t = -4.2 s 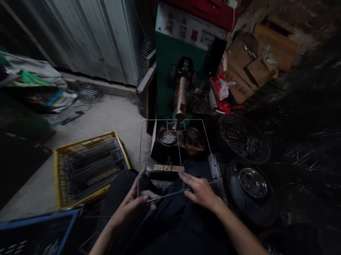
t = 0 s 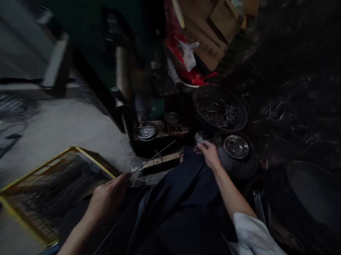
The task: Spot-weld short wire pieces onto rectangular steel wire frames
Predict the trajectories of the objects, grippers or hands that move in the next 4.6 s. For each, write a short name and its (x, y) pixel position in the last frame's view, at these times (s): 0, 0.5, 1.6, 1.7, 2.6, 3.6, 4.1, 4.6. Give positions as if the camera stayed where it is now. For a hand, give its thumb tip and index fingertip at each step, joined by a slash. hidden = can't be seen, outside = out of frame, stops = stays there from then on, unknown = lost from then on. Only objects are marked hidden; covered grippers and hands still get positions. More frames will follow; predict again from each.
rectangular steel wire frame: (144, 181) (120, 179) (110, 172) (116, 170) (114, 170) hidden hidden (143, 156)
short metal pin: (199, 144) (145, 140) (135, 132) (135, 132) (138, 128) hidden hidden hidden
short metal pin: hidden hidden hidden hidden hidden hidden (233, 146) (183, 140)
left hand: (130, 179)/(131, 176) (94, 186)/(103, 178) (78, 190)/(90, 180) unknown
right hand: (198, 143)/(198, 145) (146, 137)/(151, 139) (133, 133)/(141, 135) (133, 133)/(141, 135) (138, 128)/(142, 131) (219, 145)/(219, 144) (230, 146)/(232, 147) (185, 138)/(185, 141)

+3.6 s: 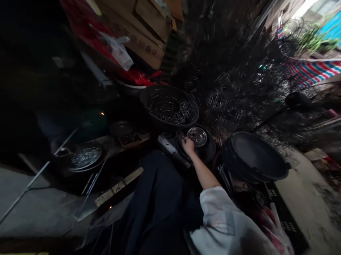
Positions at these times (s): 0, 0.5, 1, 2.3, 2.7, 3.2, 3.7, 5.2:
rectangular steel wire frame: hidden hidden (81, 196) (62, 182) (54, 182) (61, 176) (61, 171) outside
short metal pin: hidden (195, 138) (140, 151) (56, 169) (48, 167) (60, 161) (59, 158) hidden
right hand: (183, 141)/(182, 140) (193, 138)/(195, 139) (141, 149)/(143, 151) (52, 169)/(70, 167) (46, 168)/(66, 167) (57, 160)/(68, 163) (59, 152)/(70, 156) (94, 252)/(97, 251)

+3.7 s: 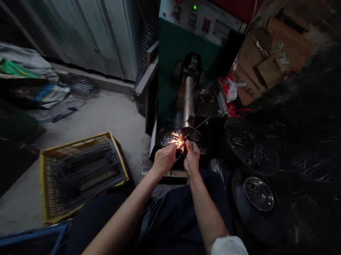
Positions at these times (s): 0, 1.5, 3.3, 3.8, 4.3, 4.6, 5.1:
rectangular steel wire frame: (179, 149) (92, 236) hidden hidden hidden hidden hidden
rectangular steel wire frame: hidden hidden hidden hidden (159, 201) (173, 203) (175, 202)
U-shaped wire piece: hidden hidden (266, 154) (229, 208) (239, 226) (230, 204) (181, 165)
left hand: (175, 147)/(175, 150) (46, 225)/(49, 229) unknown
right hand: (188, 139)/(186, 143) (154, 209)/(154, 210) (260, 156)/(261, 156) (232, 216)/(233, 211) (234, 210)/(236, 210) (236, 191)/(236, 192) (186, 156)/(188, 160)

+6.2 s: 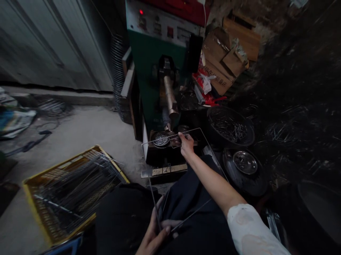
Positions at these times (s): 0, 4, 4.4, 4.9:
rectangular steel wire frame: (180, 174) (173, 168) (176, 165) (175, 163)
U-shaped wire piece: (175, 141) (167, 136) (168, 132) (166, 131)
straight wire rod: hidden hidden (226, 154) (180, 159)
left hand: (167, 223)/(160, 198) (159, 218)/(139, 201) (160, 212)/(143, 191) (154, 211)/(142, 190)

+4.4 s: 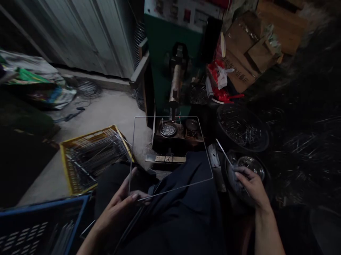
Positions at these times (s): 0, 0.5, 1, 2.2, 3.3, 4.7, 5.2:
rectangular steel wire frame: (169, 154) (169, 153) (169, 150) (166, 131) (164, 100) hidden hidden
U-shaped wire piece: (167, 121) (165, 119) (166, 117) (164, 103) (162, 79) hidden hidden
straight wire rod: (226, 156) (174, 150) (174, 148) (173, 133) (168, 100) hidden hidden
left hand: (141, 192)/(135, 171) (137, 190)/(135, 170) (138, 185)/(136, 167) (143, 159)/(138, 143) (144, 122)/(140, 109) unknown
right hand: (234, 173)/(231, 170) (180, 189)/(172, 163) (181, 187)/(172, 161) (179, 159)/(173, 142) (177, 121)/(179, 112) (246, 170)/(246, 169) (249, 170)/(249, 169)

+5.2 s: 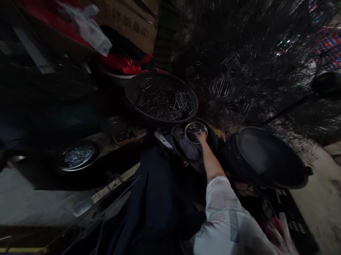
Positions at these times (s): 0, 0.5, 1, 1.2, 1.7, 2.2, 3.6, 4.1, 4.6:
rectangular steel wire frame: hidden (30, 244) outside outside outside outside hidden hidden hidden
short metal pin: (199, 133) (143, 145) (11, 201) outside outside outside hidden hidden hidden
short metal pin: hidden hidden hidden hidden hidden hidden hidden (198, 132) (166, 132)
right hand: (196, 134)/(196, 134) (141, 144)/(144, 143) (8, 198)/(27, 194) outside/(5, 201) outside outside (190, 137)/(191, 136) (196, 133)/(197, 133) (164, 134)/(164, 134)

